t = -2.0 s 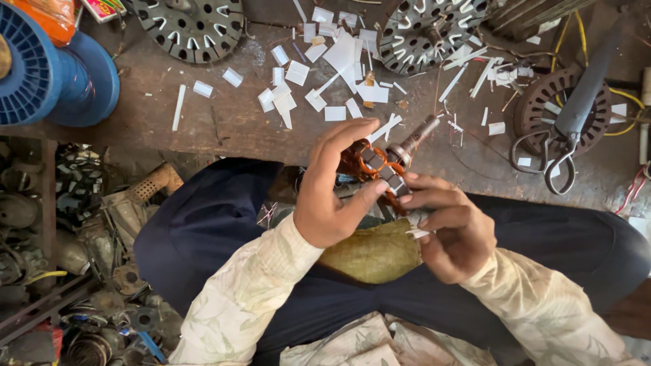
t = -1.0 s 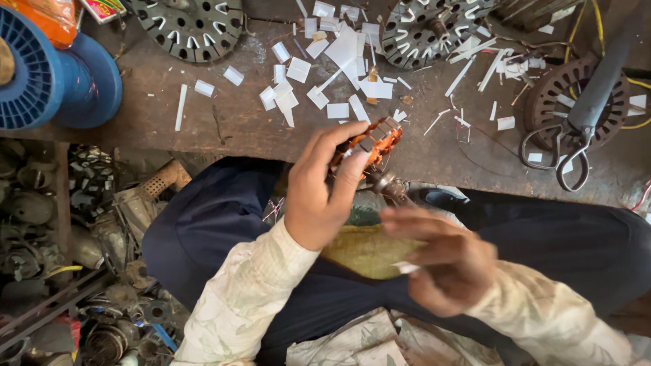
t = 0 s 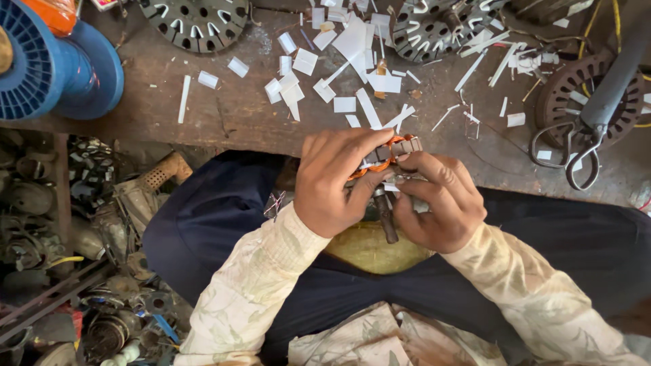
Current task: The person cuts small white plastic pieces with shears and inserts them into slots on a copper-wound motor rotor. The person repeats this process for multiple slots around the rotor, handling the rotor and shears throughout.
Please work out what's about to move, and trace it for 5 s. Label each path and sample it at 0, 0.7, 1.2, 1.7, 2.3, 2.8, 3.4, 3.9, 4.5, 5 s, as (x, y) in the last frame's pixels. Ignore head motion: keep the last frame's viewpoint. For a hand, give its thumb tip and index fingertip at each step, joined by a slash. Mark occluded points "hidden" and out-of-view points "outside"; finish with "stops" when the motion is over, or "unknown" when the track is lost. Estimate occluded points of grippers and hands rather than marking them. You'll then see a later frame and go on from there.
copper-wound motor rotor: (378, 158) (379, 157) (388, 174) (384, 174) (386, 177) (384, 178) (386, 176) (388, 176) (389, 176) (387, 182)
small folded white plastic piece: (391, 187) (385, 199) (440, 197) (406, 193) (401, 195) (403, 192) (403, 189) hidden hidden hidden
left hand: (386, 167)/(385, 128) (377, 164)/(376, 159) (381, 193)/(387, 188) (389, 196)/(388, 192) (389, 197)/(386, 190) (392, 198)/(388, 191) (397, 199)/(395, 191) (397, 197)/(393, 189) (384, 192)/(382, 179) (382, 201)/(396, 170)
right hand: (407, 186)/(406, 180) (400, 196)/(402, 191) (440, 197)/(461, 196) (417, 194)/(418, 198) (406, 197)/(409, 199) (418, 192)/(416, 193) (412, 192)/(411, 189) (422, 187)/(412, 180) (401, 191)/(422, 183) (408, 189)/(423, 184)

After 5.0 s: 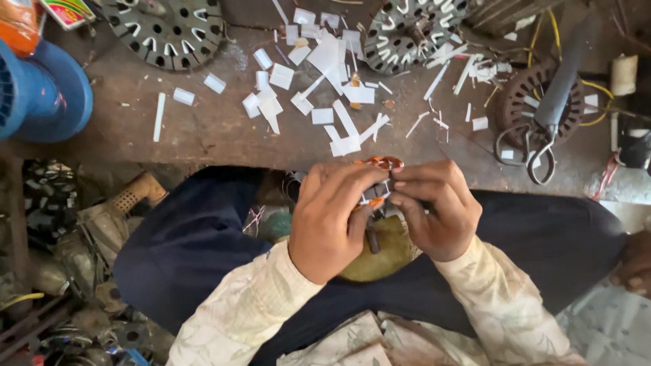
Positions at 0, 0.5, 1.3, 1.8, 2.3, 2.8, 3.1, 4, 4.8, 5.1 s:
copper-wound motor rotor: (371, 185) (365, 187) (358, 193) (364, 187) (358, 175) (348, 155) (354, 155) (381, 162) (407, 148) (408, 151)
left hand: (368, 203)/(380, 172) (360, 206)/(373, 177) (343, 226)/(364, 199) (353, 206)/(368, 183) (355, 184)/(359, 161) (348, 158)/(331, 126) (358, 168)/(332, 121) (389, 162)/(383, 127) (388, 150)/(380, 112) (390, 158)/(381, 121)
right hand: (390, 191)/(405, 185) (380, 201)/(398, 191) (371, 227)/(390, 221) (376, 206)/(381, 203) (443, 346)/(461, 353) (409, 230)/(418, 196) (387, 211)/(393, 194) (483, 137)/(497, 120) (443, 145)/(455, 129) (443, 145)/(454, 128)

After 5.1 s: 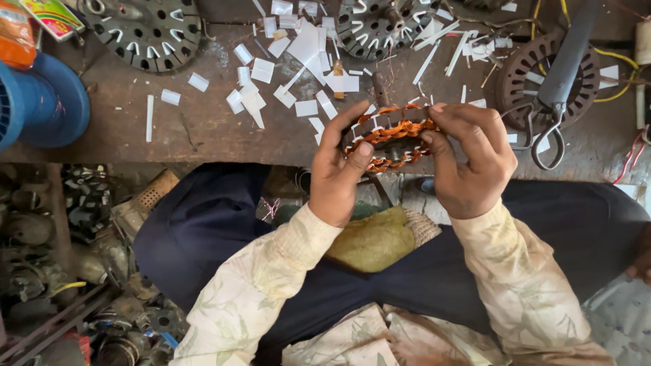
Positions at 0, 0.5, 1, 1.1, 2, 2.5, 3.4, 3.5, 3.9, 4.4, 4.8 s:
large metal shears: (555, 89) (555, 89) (555, 89) (555, 89) (561, 82) (577, 84) (341, 191) (338, 186) (342, 184) (345, 180) (348, 188)
small white plastic rectangle: (306, 108) (306, 108) (306, 108) (306, 108) (306, 108) (308, 103) (307, 127) (304, 128) (304, 129) (303, 126) (299, 126)
left hand: (371, 145)/(362, 106) (383, 141)/(386, 126) (376, 147)/(391, 127) (376, 148)/(389, 128) outside (312, 110)/(305, 92) (308, 139)/(292, 111) (307, 140)/(293, 113) (305, 141)/(294, 114) (306, 139)/(294, 114) (297, 135)/(290, 109)
right hand: (428, 129)/(435, 110) (421, 129)/(422, 123) (425, 130)/(418, 120) (422, 129)/(417, 120) (533, 114)/(574, 84) (545, 128)/(590, 95) (344, 258)/(335, 205) (335, 252)/(332, 201) (335, 241)/(334, 201) (336, 233)/(334, 199) (337, 249)/(338, 208)

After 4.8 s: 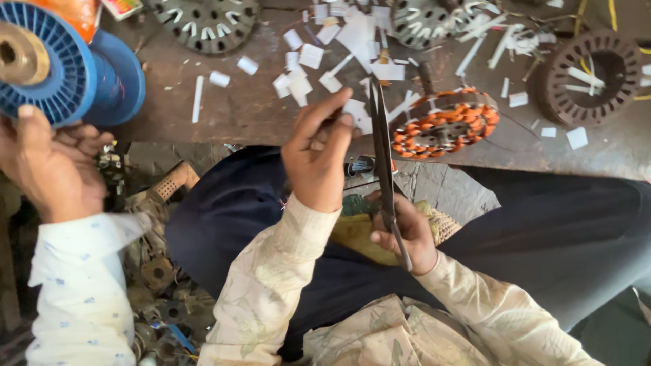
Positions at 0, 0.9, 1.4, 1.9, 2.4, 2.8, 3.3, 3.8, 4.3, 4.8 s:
large metal shears: (386, 178) (390, 185) (374, 176) (373, 174) (371, 175) (368, 175) (366, 176) (584, 146) (594, 87) (600, 86)
small white plastic rectangle: (354, 110) (364, 98) (357, 113) (355, 115) (352, 116) (348, 117) (343, 117) (341, 108) (393, 104) (445, 161)
left hand: (349, 120)/(345, 93) (356, 114)/(347, 89) (347, 124)/(341, 105) (347, 124)/(341, 109) (345, 125)/(339, 110) (342, 126)/(336, 112) (338, 124)/(335, 112) (337, 117)/(332, 105) (394, 119)/(389, 94) (433, 169)/(433, 155)
right hand: (371, 238)/(372, 198) (378, 248)/(374, 208) (367, 233)/(363, 196) (365, 229)/(363, 196) (364, 230)/(362, 196) (362, 227)/(359, 196) (362, 225)/(357, 195) (520, 180)/(574, 152) (563, 124)/(590, 117) (462, 167)/(471, 160)

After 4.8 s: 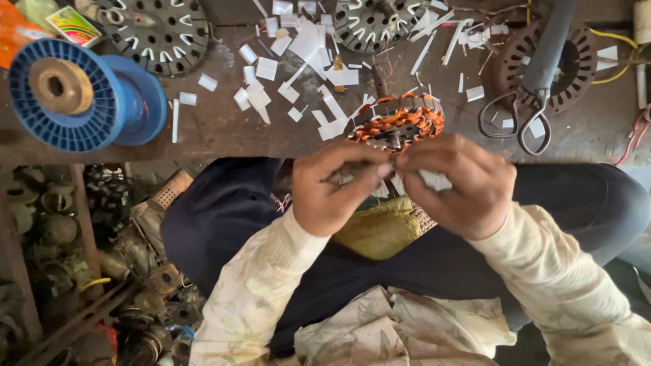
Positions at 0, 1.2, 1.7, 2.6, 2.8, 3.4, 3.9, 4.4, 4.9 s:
copper-wound motor rotor: (397, 122) (397, 122) (397, 122) (397, 122) (398, 124) (408, 135) (412, 155) stops
small white plastic rectangle: (393, 161) (420, 195) (407, 172) (401, 158) (434, 130) (416, 139) (417, 173) (417, 173) (422, 170)
left hand: (381, 169)/(381, 156) (404, 197)/(402, 183) (397, 180)/(398, 164) (389, 157)/(390, 146) (392, 141)/(385, 125) (389, 147)/(398, 139) (401, 170)/(401, 166) (406, 172)/(401, 165) (408, 174)/(401, 167)
right hand: (405, 166)/(408, 160) (430, 197)/(439, 187) (417, 175)/(420, 170) (408, 162)/(416, 155) (445, 130)/(452, 125) (424, 146)/(424, 143) (420, 175)/(425, 178) (419, 178)/(423, 180) (425, 174)/(430, 175)

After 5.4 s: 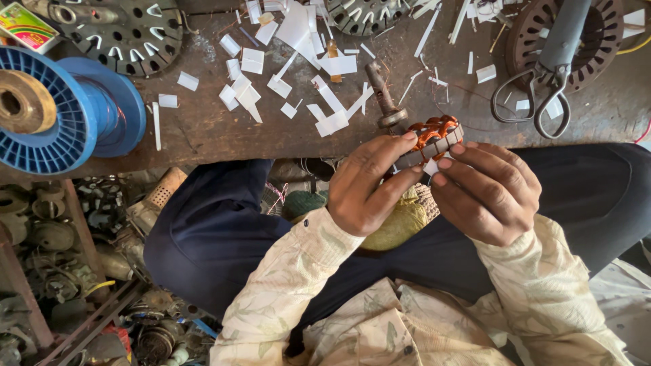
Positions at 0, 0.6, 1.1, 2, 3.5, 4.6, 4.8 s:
copper-wound motor rotor: (419, 145) (420, 146) (421, 146) (422, 145) (421, 150) (410, 138) (396, 136)
left hand: (418, 171)/(411, 165) (419, 172)/(412, 165) (419, 173)/(413, 166) (422, 171)/(415, 166) (427, 180)/(411, 180) (400, 149)/(405, 121) (393, 146)/(387, 115)
right hand: (434, 173)/(441, 179) (435, 170)/(440, 176) (434, 174)/(442, 180) (440, 160)/(447, 167) (431, 172)/(449, 158) (423, 140)/(418, 139) (435, 127)/(447, 113)

